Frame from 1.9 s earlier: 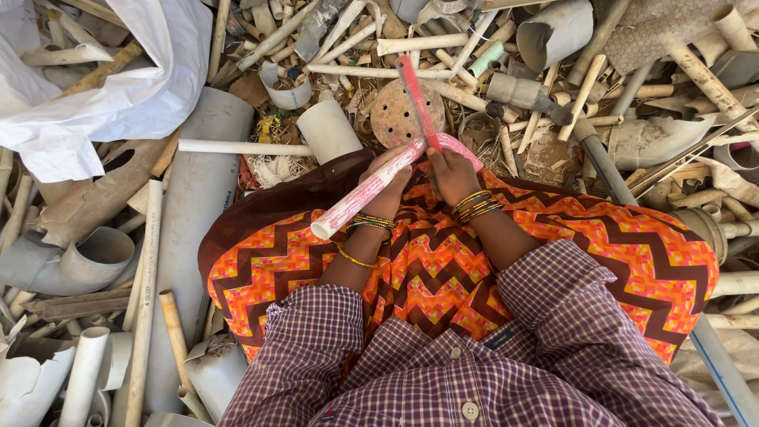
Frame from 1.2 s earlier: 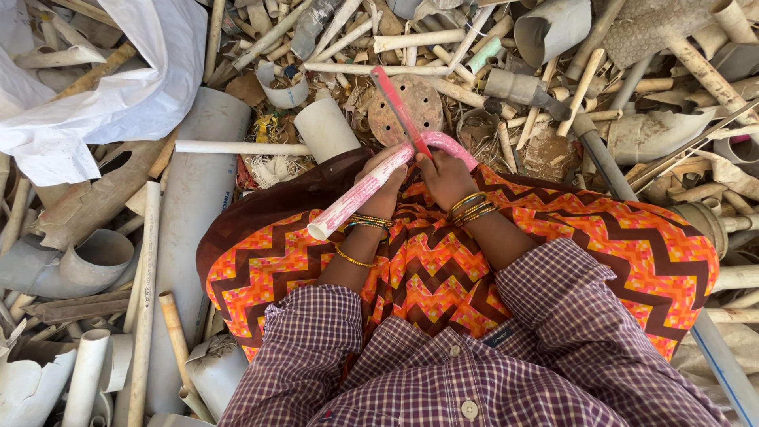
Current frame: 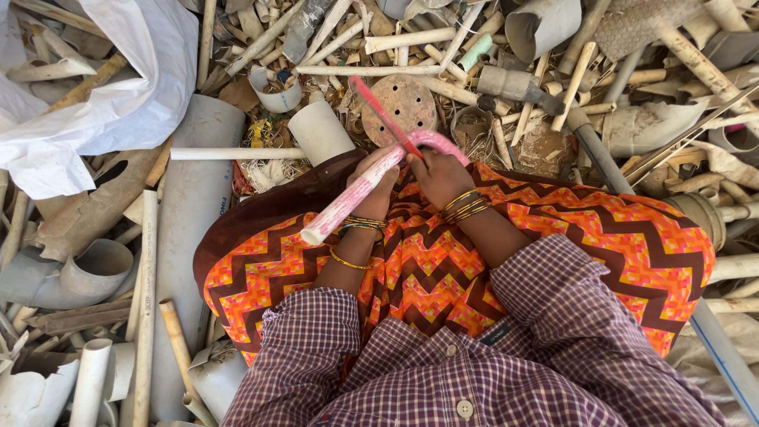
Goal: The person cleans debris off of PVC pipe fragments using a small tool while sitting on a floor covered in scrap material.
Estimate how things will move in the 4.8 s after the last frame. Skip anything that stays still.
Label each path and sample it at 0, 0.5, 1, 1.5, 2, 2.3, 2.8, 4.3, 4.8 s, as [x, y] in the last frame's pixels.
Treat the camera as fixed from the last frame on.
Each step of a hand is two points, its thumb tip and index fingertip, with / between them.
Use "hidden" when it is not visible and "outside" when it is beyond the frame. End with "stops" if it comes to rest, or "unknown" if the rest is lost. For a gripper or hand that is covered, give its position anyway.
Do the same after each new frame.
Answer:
left hand: [396, 168]/[392, 148] [394, 163]/[389, 145] [390, 160]/[390, 146] [389, 160]/[390, 146] [387, 157]/[389, 144] [389, 156]/[389, 143] [387, 156]/[388, 143] [381, 160]/[378, 148] [379, 159]/[377, 148]

